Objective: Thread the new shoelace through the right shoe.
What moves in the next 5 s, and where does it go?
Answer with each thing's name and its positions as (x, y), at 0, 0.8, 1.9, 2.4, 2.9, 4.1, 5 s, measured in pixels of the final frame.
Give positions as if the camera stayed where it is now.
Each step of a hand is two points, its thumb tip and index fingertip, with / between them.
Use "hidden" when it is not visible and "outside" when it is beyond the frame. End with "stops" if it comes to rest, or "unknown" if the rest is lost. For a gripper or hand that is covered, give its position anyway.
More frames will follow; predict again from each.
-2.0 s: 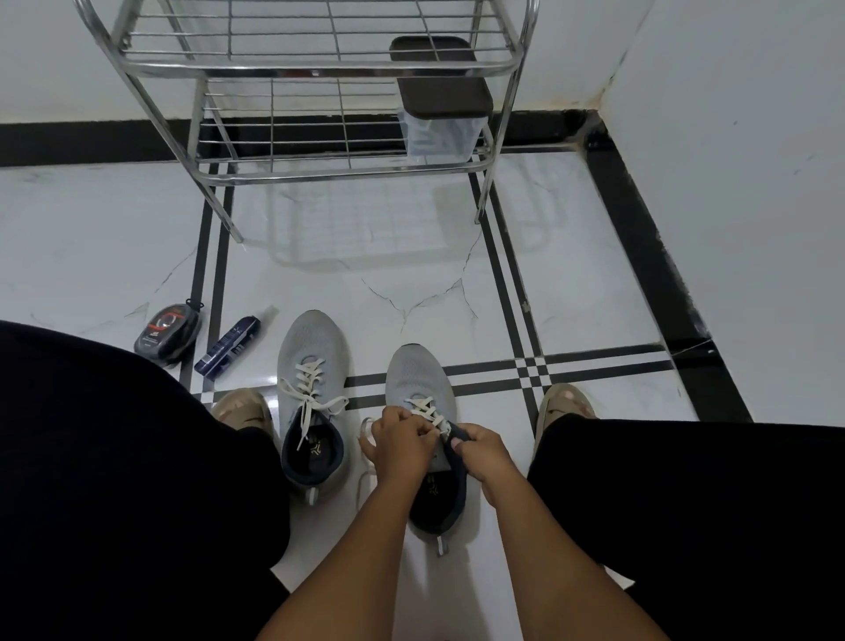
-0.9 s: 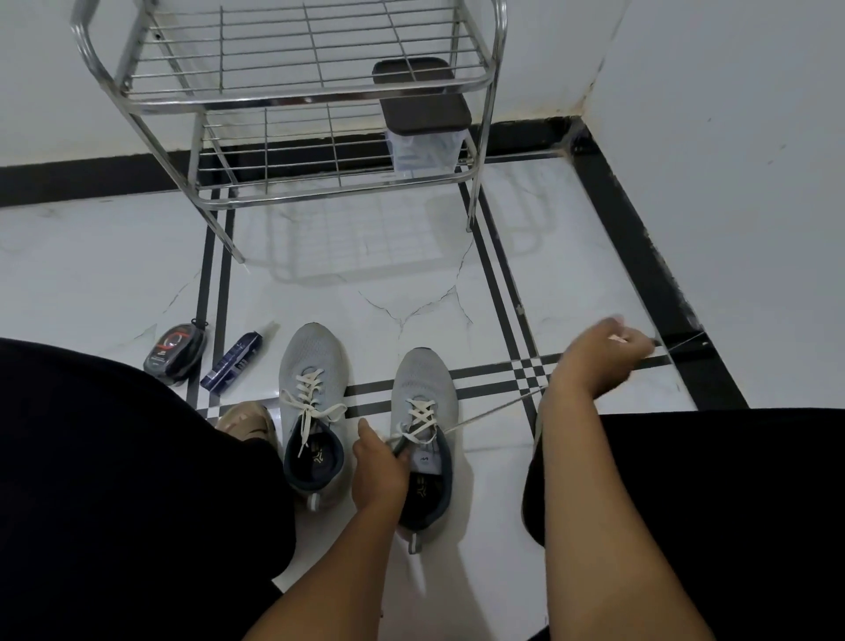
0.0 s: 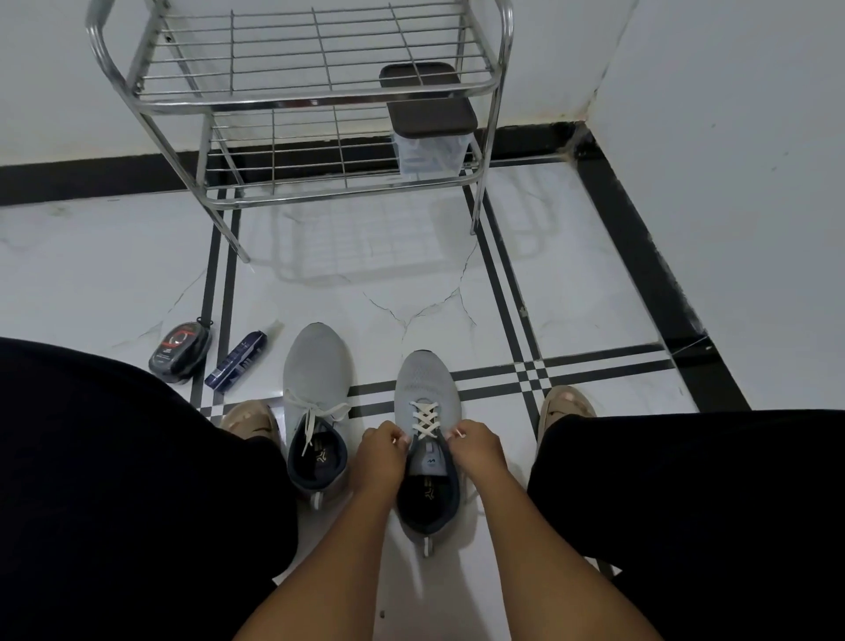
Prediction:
left hand: (403, 434)/(403, 441) (400, 456)/(405, 457) (395, 445)/(396, 456) (320, 363)/(331, 372) (363, 444)/(372, 432) (413, 396)/(417, 397) (356, 404)/(357, 414)
right hand: (452, 433)/(449, 439) (439, 423)/(427, 430) (446, 453)/(465, 435) (437, 461)/(447, 462) (450, 440)/(449, 446) (420, 422)/(416, 416) (488, 401)/(485, 408)

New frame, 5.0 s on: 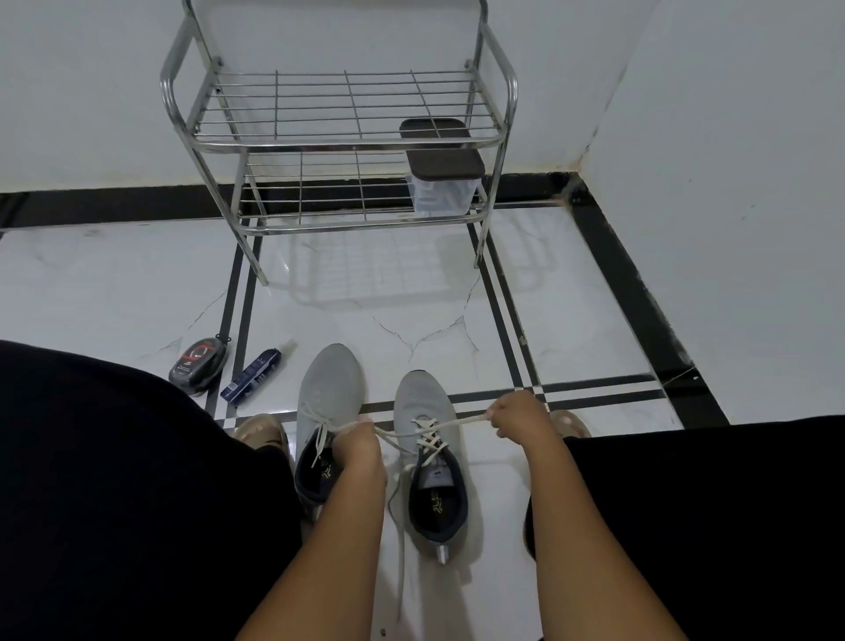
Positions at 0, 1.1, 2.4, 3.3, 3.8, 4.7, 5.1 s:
left hand: (367, 417)/(368, 428) (438, 450)/(435, 449) (408, 465)/(384, 450) (399, 458)/(397, 470) (428, 414)/(418, 445) (434, 336)/(427, 338) (447, 339)/(441, 340)
right hand: (492, 417)/(489, 424) (466, 471)/(449, 465) (578, 362)/(575, 368) (459, 456)/(460, 455) (468, 379)/(454, 383) (455, 322)/(457, 320) (450, 327)/(452, 324)

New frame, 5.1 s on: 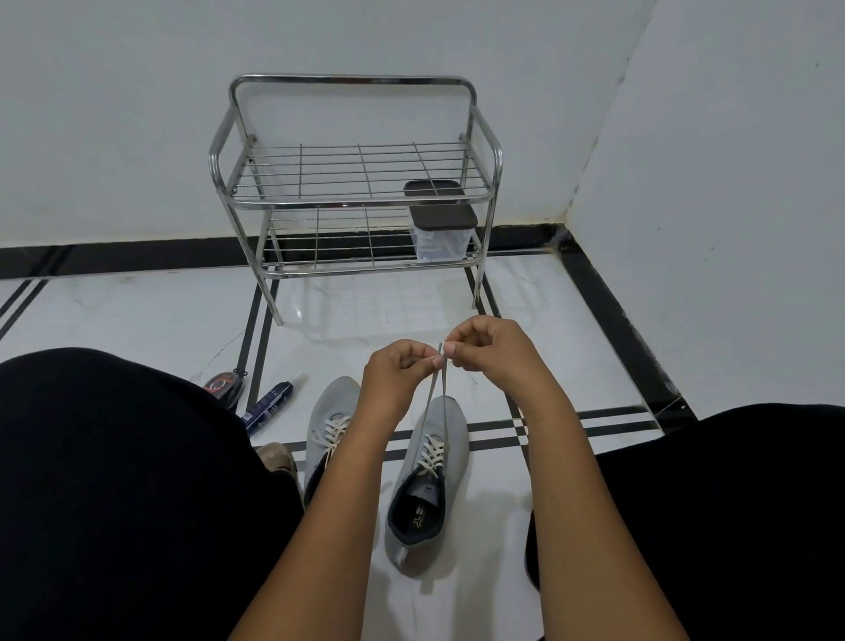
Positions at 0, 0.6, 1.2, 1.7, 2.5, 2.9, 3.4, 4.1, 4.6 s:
left hand: (444, 359)/(439, 360) (407, 398)/(397, 404) (411, 461)/(406, 462) (412, 470)/(413, 478) (422, 363)/(424, 360) (436, 349)/(437, 349) (444, 352)/(443, 352) stops
right hand: (446, 347)/(448, 345) (483, 401)/(476, 407) (456, 470)/(457, 469) (429, 469)/(430, 482) (454, 355)/(444, 348) (450, 337)/(451, 336) (449, 339)/(449, 339) (445, 336)/(443, 330) (449, 330)/(442, 330)

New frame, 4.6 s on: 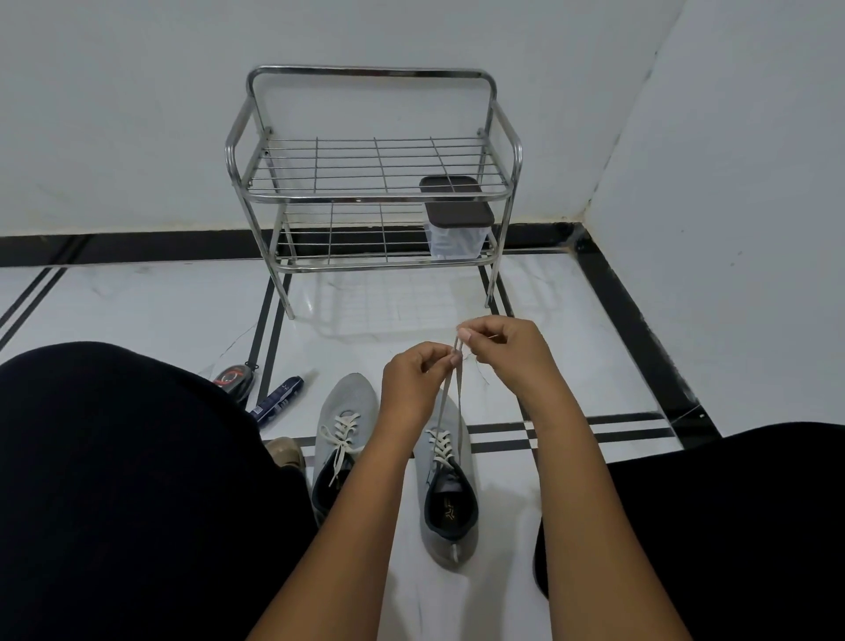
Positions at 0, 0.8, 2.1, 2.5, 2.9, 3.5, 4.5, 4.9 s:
left hand: (456, 354)/(458, 356) (441, 341)/(443, 332) (354, 415)/(362, 404) (419, 449)/(434, 438) (404, 469)/(404, 470) (416, 459)/(417, 469) (429, 434)/(439, 433) (433, 435)/(441, 429)
right hand: (465, 331)/(458, 331) (452, 388)/(443, 398) (502, 409)/(502, 413) (470, 454)/(470, 442) (473, 462)/(471, 471) (464, 455)/(468, 463) (454, 433)/(446, 435) (448, 439)/(440, 427)

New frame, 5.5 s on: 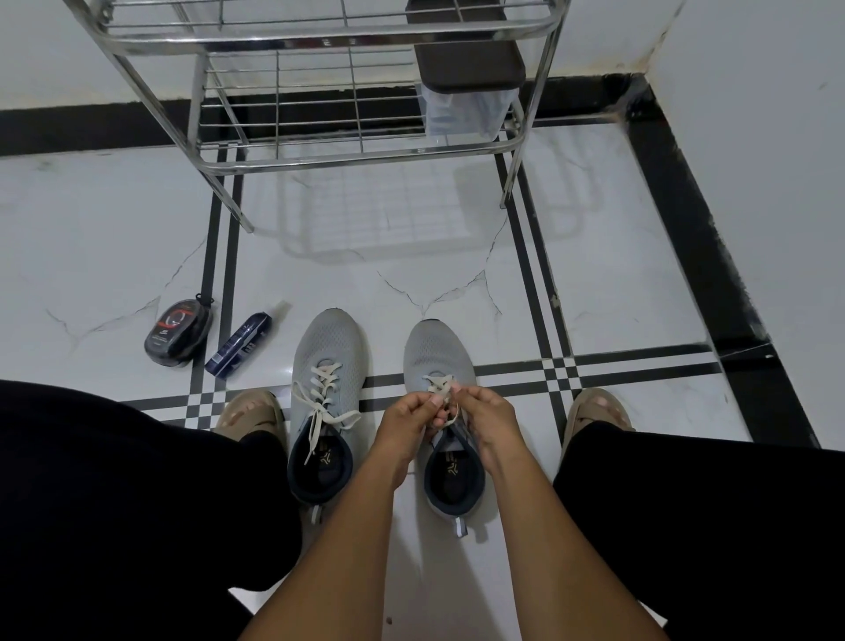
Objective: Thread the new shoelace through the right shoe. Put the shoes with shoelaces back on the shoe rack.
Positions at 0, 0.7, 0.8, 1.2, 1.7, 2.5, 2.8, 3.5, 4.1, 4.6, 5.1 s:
grey sneaker: (445, 422) (445, 422) (445, 422) (445, 422) (445, 422) (445, 422) (445, 422) (426, 404) (406, 373) (359, 274) outside
grey sneaker: (325, 408) (325, 408) (325, 408) (325, 408) (325, 408) (325, 408) (325, 408) (329, 412) (333, 390) (210, 314) outside
white shoelace: (442, 400) (436, 404) (436, 403) (438, 406) (441, 411) (439, 415) (439, 415) outside stops
left hand: (443, 398)/(448, 406) (437, 410)/(429, 402) (432, 411)/(422, 401) (424, 417)/(445, 405) (424, 422)/(427, 432) (415, 421)/(406, 429) (413, 419)/(413, 424) (301, 458)/(311, 459) (309, 420)/(316, 427) (125, 334)/(159, 359) outside
right hand: (449, 388)/(447, 392) (437, 404)/(436, 409) (433, 414)/(445, 410) (455, 414)/(452, 408) (466, 414)/(471, 421) (472, 409)/(463, 410) (467, 403)/(458, 409) (457, 447)/(450, 443) (438, 394)/(437, 405) (415, 300)/(421, 358) outside

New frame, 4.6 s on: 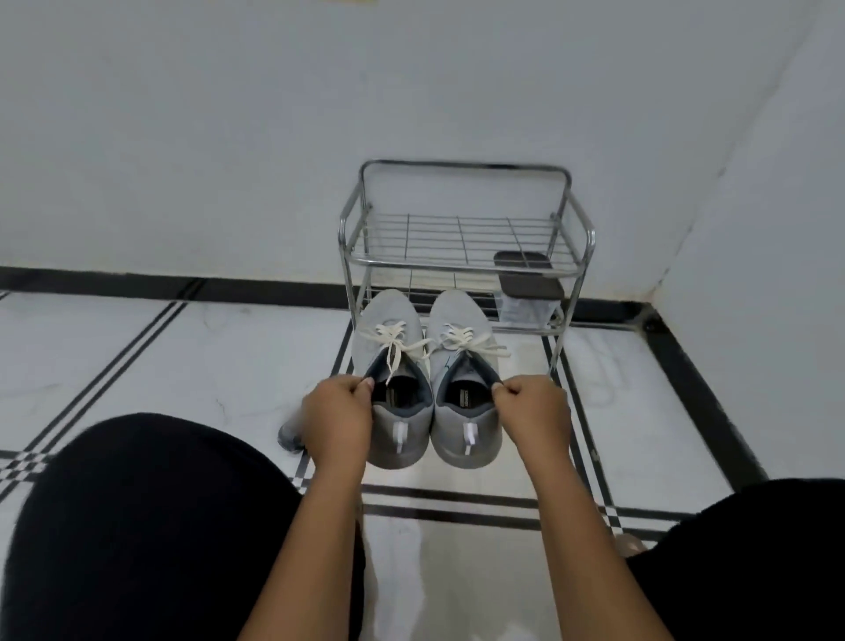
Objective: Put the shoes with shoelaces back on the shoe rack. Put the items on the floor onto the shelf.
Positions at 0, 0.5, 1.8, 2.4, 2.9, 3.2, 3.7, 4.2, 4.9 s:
grey sneaker: (463, 378) (453, 246) (443, 227) stops
grey sneaker: (393, 378) (392, 242) (395, 220) (398, 228) stops
black oval shoe polish sponge: (291, 431) (291, 431) (291, 431) (291, 431) (308, 421) (310, 406) (367, 271) (396, 153) outside
dark blue spray bottle: (345, 436) (345, 436) (345, 436) (345, 436) (342, 438) (352, 413) (421, 289) (469, 155) outside
left hand: (365, 375)/(369, 393) (373, 213)/(370, 227) (405, 234)/(385, 205) (333, 344)/(330, 345) (313, 431)/(297, 413) (318, 413)/(299, 403) (374, 272)/(353, 254) (408, 159)/(386, 133) outside
right hand: (503, 385)/(506, 414) (487, 225)/(489, 229) (434, 231)/(452, 213) (370, 363)/(381, 364) (342, 421)/(351, 443) (349, 406)/(358, 415) (412, 294)/(422, 286) (463, 158)/(473, 145) outside

